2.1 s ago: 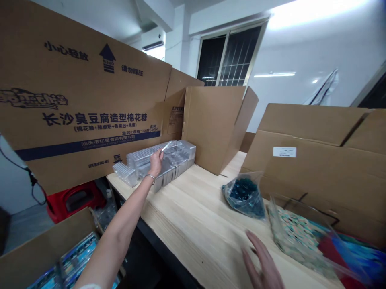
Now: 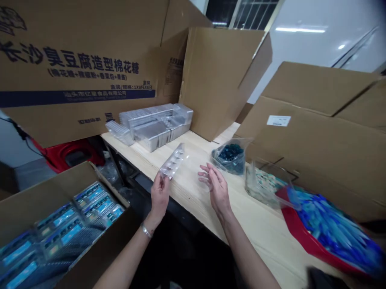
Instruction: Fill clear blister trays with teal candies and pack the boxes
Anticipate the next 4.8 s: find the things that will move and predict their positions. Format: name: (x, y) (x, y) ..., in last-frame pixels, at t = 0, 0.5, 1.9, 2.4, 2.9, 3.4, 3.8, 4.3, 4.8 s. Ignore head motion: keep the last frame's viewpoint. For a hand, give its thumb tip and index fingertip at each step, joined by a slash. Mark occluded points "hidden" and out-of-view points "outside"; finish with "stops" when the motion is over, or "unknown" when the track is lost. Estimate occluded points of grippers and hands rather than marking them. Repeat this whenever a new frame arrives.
stack of clear blister trays: (173, 162) (162, 182) (162, 185) (177, 220) (179, 225) (173, 211) (135, 210) (135, 212) (150, 205)
clear blister tray: (194, 170) (215, 188) hidden hidden hidden hidden hidden hidden hidden
clear blister tray: hidden hidden hidden hidden hidden (183, 215) (163, 167) (171, 158) (163, 166)
left hand: (168, 177)/(166, 170) (153, 200)/(152, 186) (174, 198)/(155, 174) unknown
right hand: (211, 171)/(208, 164) (218, 183)/(217, 179) (172, 206)/(168, 197) (180, 208)/(176, 205) (180, 212)/(180, 212) (184, 198)/(183, 198) (161, 173)/(157, 173) (167, 166)/(169, 159) (150, 187)/(150, 187)

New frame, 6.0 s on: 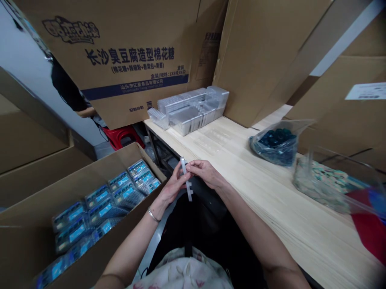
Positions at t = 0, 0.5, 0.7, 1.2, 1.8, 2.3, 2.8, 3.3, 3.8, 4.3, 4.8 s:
stack of clear blister trays: (187, 179) (189, 180) (188, 180) (167, 177) (175, 181) (189, 188) (180, 191) (181, 188) (175, 185) (180, 186) (201, 186)
clear blister tray: hidden hidden (191, 179) (195, 160) (194, 153) (197, 149) (197, 149) (197, 149) (195, 148) (197, 145) hidden
left hand: (189, 173)/(185, 160) (190, 174)/(187, 162) (189, 173)/(189, 164) (169, 170)/(168, 166) (175, 175)/(174, 166) (191, 182)/(187, 169) (181, 181)/(177, 171) (181, 179)/(179, 168) (176, 176)/(172, 166) (180, 178)/(177, 166) (203, 181)/(198, 162)
right hand: (187, 167)/(186, 169) (189, 168)/(188, 170) (189, 167)/(189, 170) (193, 154)/(192, 155) (185, 156)/(185, 157) (213, 160)/(224, 147) (208, 152)/(216, 141) (201, 143)/(209, 135) (193, 150)/(199, 147) (195, 148)/(199, 146) (203, 173)/(202, 176)

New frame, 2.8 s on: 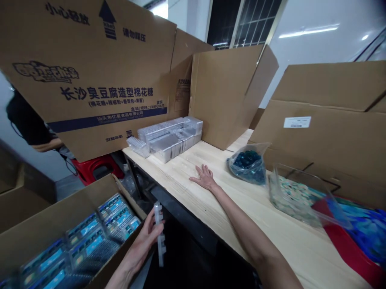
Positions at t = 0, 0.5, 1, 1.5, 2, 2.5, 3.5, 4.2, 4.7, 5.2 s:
stack of clear blister trays: (160, 234) (162, 230) (155, 227) (161, 228) (183, 223) (195, 228) (202, 232) (183, 217) (177, 222) (184, 216)
clear blister tray: hidden hidden hidden hidden hidden hidden (219, 244) (230, 187) (213, 178) (212, 180)
left hand: (161, 221)/(157, 207) (161, 217)/(159, 203) (155, 215)/(152, 201) (159, 217)/(157, 201) (185, 218)/(179, 194) (201, 222)/(193, 197) (207, 226)/(203, 207) (186, 210)/(187, 203) (179, 211)/(179, 202) (187, 208)/(181, 193)
right hand: (191, 179)/(197, 167) (183, 170)/(190, 161) (175, 178)/(181, 174) (176, 176)/(180, 174) (182, 210)/(183, 212) (203, 216)/(199, 218) (213, 218)/(210, 220) (233, 189)/(231, 189) (201, 178)/(198, 179) (184, 201)/(185, 203)

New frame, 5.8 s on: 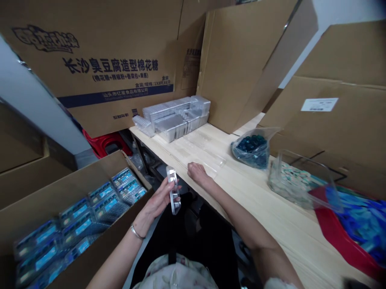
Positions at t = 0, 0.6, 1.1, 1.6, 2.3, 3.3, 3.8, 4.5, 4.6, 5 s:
stack of clear blister trays: (174, 190) (177, 191) (180, 193) (186, 200) (198, 199) (221, 190) stops
clear blister tray: hidden hidden (185, 193) (234, 179) (231, 180) hidden hidden hidden hidden hidden
second stack of clear blister trays: hidden hidden hidden hidden hidden hidden hidden hidden (176, 123) (183, 120)
left hand: (173, 183)/(176, 176) (180, 184)/(179, 173) (181, 185)/(184, 177) (184, 189)/(189, 182) (196, 188)/(200, 181) (186, 192)/(189, 182) (186, 192)/(189, 184) (187, 150)/(188, 146) (186, 134)/(187, 132) (194, 122)/(194, 117)
right hand: (191, 170)/(188, 171) (178, 177)/(178, 177) (187, 178)/(187, 180) (236, 187)/(233, 190) (204, 205)/(203, 192) (229, 216)/(222, 208) (236, 208)/(235, 199) (250, 202)/(255, 194) (249, 202)/(253, 192) unknown

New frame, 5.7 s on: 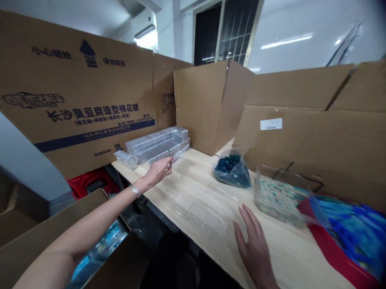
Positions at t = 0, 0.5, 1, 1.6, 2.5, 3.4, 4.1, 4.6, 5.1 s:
second stack of clear blister trays: (169, 160) (168, 224) (160, 269) (162, 279) (167, 271) (176, 270) outside (192, 288) outside
clear blister tray: hidden hidden hidden hidden outside (261, 235) (262, 251) stops
left hand: (170, 168)/(175, 161) (162, 238)/(152, 198) (164, 253)/(170, 226) (167, 260)/(176, 236) (172, 253)/(180, 240) (176, 252)/(182, 241) (199, 277)/(198, 242) (197, 272)/(198, 241) (197, 269)/(199, 244)
right hand: (237, 226)/(240, 208) (193, 240)/(186, 235) (161, 260)/(159, 258) (164, 255)/(162, 257) (175, 246)/(175, 250) (254, 240)/(249, 240) (198, 268)/(196, 266) (196, 261)/(193, 261) (197, 257)/(194, 258)

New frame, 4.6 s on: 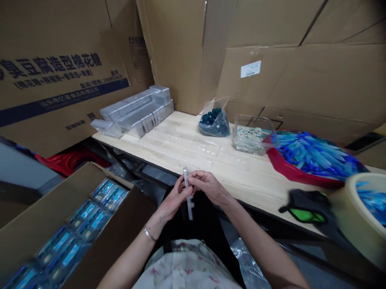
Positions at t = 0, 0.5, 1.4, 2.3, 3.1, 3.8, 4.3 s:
second stack of clear blister trays: (188, 194) (189, 196) (188, 195) (180, 196) (191, 200) stops
clear blister tray: hidden hidden (192, 195) (226, 178) stops
left hand: (191, 188)/(189, 175) (190, 188)/(190, 176) (189, 187)/(191, 179) (178, 187)/(181, 181) (194, 193)/(193, 179) (191, 192)/(193, 181) (190, 190)/(193, 181)
right hand: (189, 180)/(187, 182) (190, 178)/(187, 182) (190, 175)/(189, 179) (224, 187)/(221, 190) (193, 182)/(191, 183) (192, 181)/(189, 183) (192, 179)/(189, 183)

